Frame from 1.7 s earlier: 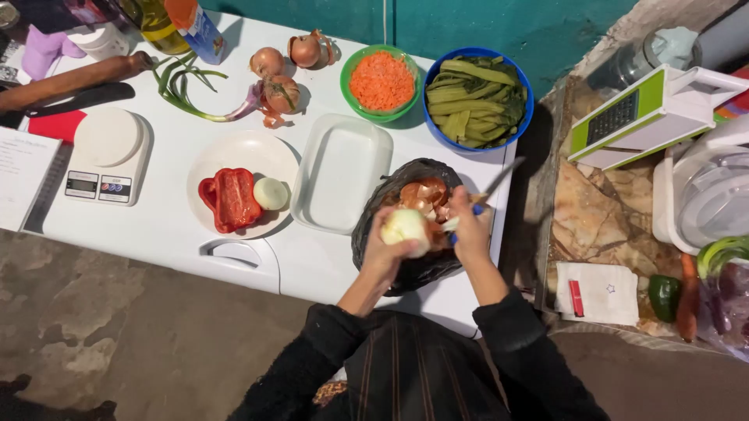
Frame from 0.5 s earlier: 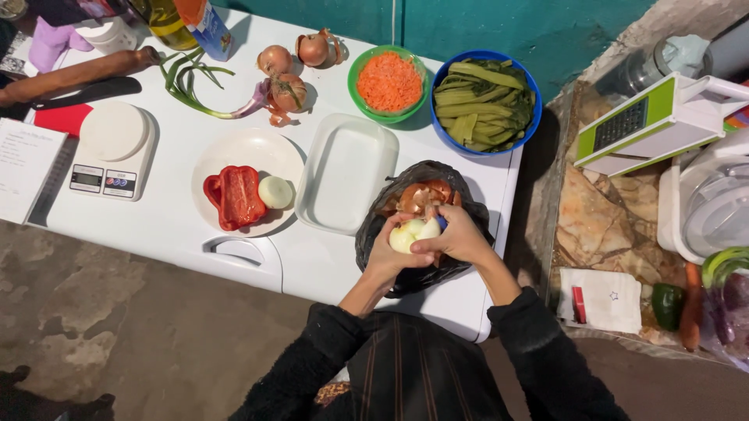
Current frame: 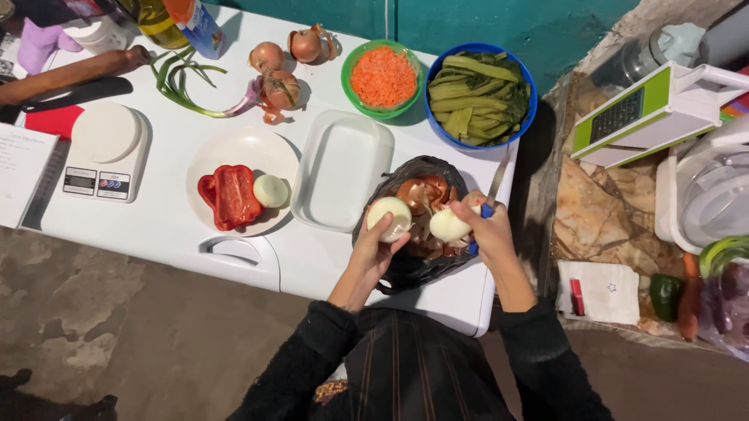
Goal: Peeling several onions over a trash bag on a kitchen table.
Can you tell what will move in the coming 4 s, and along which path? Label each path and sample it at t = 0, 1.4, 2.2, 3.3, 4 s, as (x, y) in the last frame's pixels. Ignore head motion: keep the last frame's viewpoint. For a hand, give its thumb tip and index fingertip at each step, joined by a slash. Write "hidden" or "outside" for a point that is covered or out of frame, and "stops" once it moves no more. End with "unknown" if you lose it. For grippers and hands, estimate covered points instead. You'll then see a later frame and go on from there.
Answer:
blue-handled knife: (489, 203) (486, 209) (481, 204) (462, 212) (497, 241)
large peeled onion: (389, 219) (395, 221) (399, 215) (400, 229) (344, 214)
small peeled onion piece: (448, 225) (462, 216) (435, 218) (426, 209) (375, 201)
left hand: (390, 214)/(387, 200) (384, 218)/(401, 201) (382, 206)/(417, 198) (393, 227)/(415, 210) (323, 213)/(338, 187)
right hand: (455, 206)/(471, 215) (476, 198)/(470, 197) (466, 187)/(468, 196) (436, 224)/(435, 203) (478, 261)/(491, 245)

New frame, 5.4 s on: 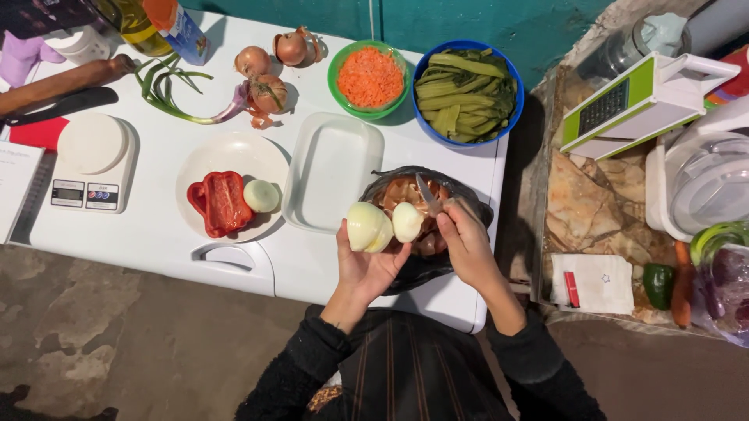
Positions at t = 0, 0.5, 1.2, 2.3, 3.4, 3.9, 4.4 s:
blue-handled knife: (434, 206) (427, 210) (432, 213) (421, 233) (433, 205) (432, 201) (444, 224)
large peeled onion: (367, 227) (378, 231) (382, 232) (384, 234) (347, 220) (369, 228) (377, 232)
small peeled onion piece: (406, 221) (417, 230) (420, 230) (422, 239) (381, 211) (400, 218) (436, 212)
left hand: (342, 218)/(385, 210) (351, 222)/(401, 212) (355, 222)/(403, 214) (358, 223)/(402, 219) (325, 213)/(367, 205) (352, 219)/(379, 208) (373, 225)/(384, 211)
right hand: (443, 214)/(431, 211) (403, 258)/(432, 226) (403, 256)/(431, 221) (418, 265)/(431, 236) (433, 220)/(453, 218) (428, 213)/(418, 206) (453, 211)/(439, 202)

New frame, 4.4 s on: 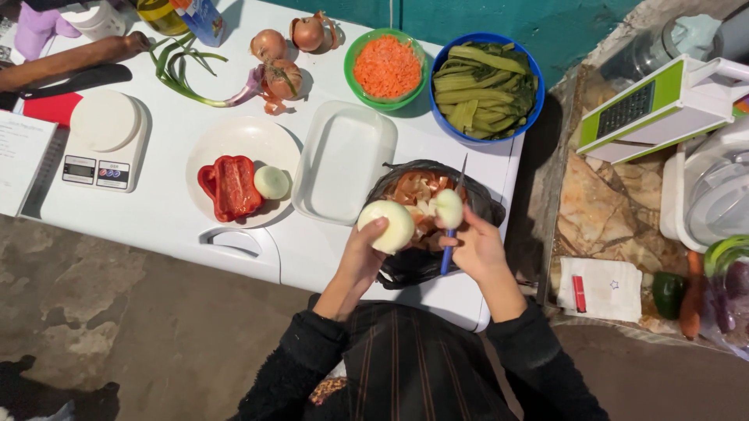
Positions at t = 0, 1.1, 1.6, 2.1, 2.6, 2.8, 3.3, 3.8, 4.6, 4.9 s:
blue-handled knife: (454, 220) (384, 169) (308, 131) (327, 157) (449, 210) (448, 221) (467, 224) (469, 232) (451, 235) (446, 237)
large peeled onion: (386, 226) (391, 249) (393, 269) (388, 245) (408, 239) (412, 243) (442, 244) (424, 245) stops
small peeled onion piece: (447, 208) (359, 183) (304, 152) (284, 165) stops
left hand: (383, 219)/(394, 204) (379, 235)/(394, 234) (385, 256)/(399, 257) (388, 241)/(388, 231) (425, 256)/(397, 206) (423, 252)/(405, 216) (441, 276)/(433, 213) (441, 271)/(420, 216) (448, 264)/(419, 220) (446, 259)/(419, 219)
right hand: (463, 208)/(450, 198) (364, 188)/(369, 171) (302, 153)/(311, 139) (327, 171)/(325, 166) (462, 220)/(451, 225) (442, 246)/(445, 226) (431, 273)/(456, 224) (444, 270)/(451, 230) (415, 282)/(461, 267) (415, 277)/(460, 269)

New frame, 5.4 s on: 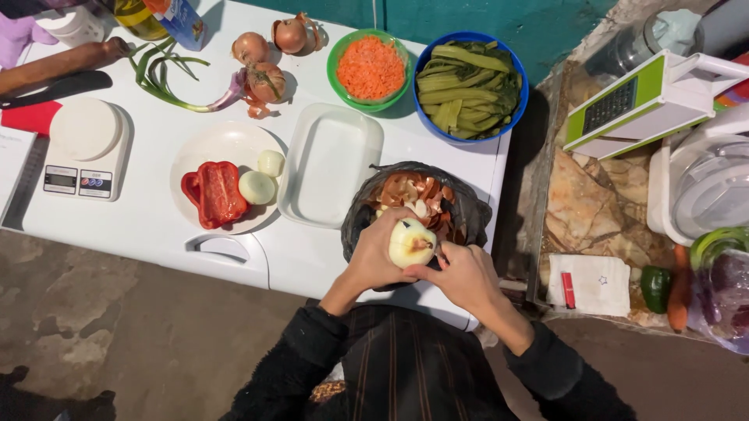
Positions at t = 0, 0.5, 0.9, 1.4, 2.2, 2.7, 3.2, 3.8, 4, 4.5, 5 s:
blue-handled knife: (431, 243) (429, 266) (441, 248) (439, 243) (441, 242) (446, 252) (436, 249) (427, 236) (427, 219) (426, 214) (449, 209)
large peeled onion: (412, 243) (408, 256) (424, 243) (423, 241) (426, 230) (421, 243) (419, 238) (410, 229) (394, 229) (397, 235) (388, 220)
left hand: (423, 273)/(413, 218) (400, 289)/(429, 239) (434, 262)/(428, 213) (429, 276)/(425, 215) (436, 259)/(412, 207) (429, 275)/(434, 223) (435, 262)/(424, 213) (429, 248)/(407, 209) (415, 249)/(391, 208) (421, 258)/(396, 208) (358, 203)/(407, 208)
right hand: (406, 271)/(450, 268) (409, 288)/(443, 273) (409, 280)/(453, 265) (412, 273)/(454, 272) (425, 255)/(458, 260) (418, 274)/(459, 265) (417, 259)/(452, 268) (419, 243)/(446, 258) (427, 226)/(447, 246) (426, 228)/(427, 240) (455, 209)/(472, 236)

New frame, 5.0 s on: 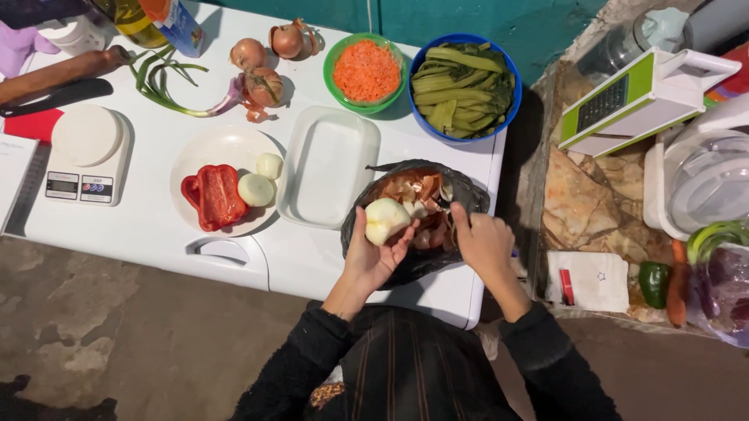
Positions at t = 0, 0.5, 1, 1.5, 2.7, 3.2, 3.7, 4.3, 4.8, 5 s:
blue-handled knife: (446, 209) (446, 207) (447, 207) (443, 215) (418, 244) (418, 242) (413, 245) (417, 257) stops
large peeled onion: (386, 221) (390, 221) (399, 229) (389, 232) (406, 243) (406, 242) (405, 243) (410, 249) stops
left hand: (356, 205)/(405, 209) (361, 208)/(399, 209) (388, 225)/(404, 216) (370, 215)/(396, 213) (392, 228)/(412, 218) (393, 229)/(414, 221) (391, 234)/(408, 216) (398, 228)/(424, 232) stops
right hand: (452, 209)/(470, 235) (438, 216)/(462, 213) (455, 207)/(458, 224) (428, 230)/(449, 232) (399, 274)/(431, 248) (402, 267)/(433, 255) (399, 264)/(433, 269) (406, 266)/(436, 277) (411, 259)/(438, 273) (412, 258)/(437, 272)

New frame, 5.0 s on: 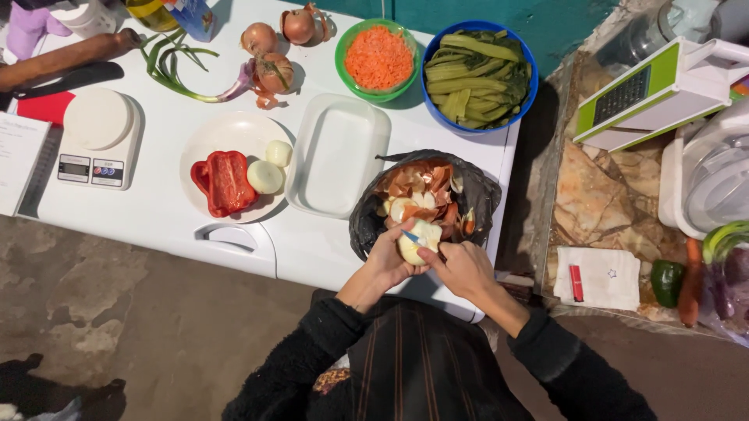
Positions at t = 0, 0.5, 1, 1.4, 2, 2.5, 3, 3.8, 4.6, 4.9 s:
blue-handled knife: (426, 246) (425, 240) (418, 251) (451, 213) (429, 204) (446, 222) (449, 204) (432, 232) (439, 220) (440, 211)
large peeled onion: (419, 242) (412, 231) (388, 215) (390, 210) (397, 212) (389, 207) (382, 203) (369, 201) stops
left hand: (410, 218)/(432, 228) (407, 212)/(407, 208) (380, 201)/(380, 198) (364, 197)/(394, 193) (390, 205)/(399, 195) (365, 198)/(395, 194) (353, 200)/(401, 194) (340, 206)/(401, 192) stops
right hand: (420, 250)/(445, 264) (421, 247)/(440, 262) (418, 263)/(449, 268) (446, 221)/(461, 214) (412, 215)/(428, 212) (434, 229)/(447, 223) (443, 212)/(449, 231) (441, 237)/(447, 231) (451, 222)/(450, 227) (452, 216)/(456, 219)

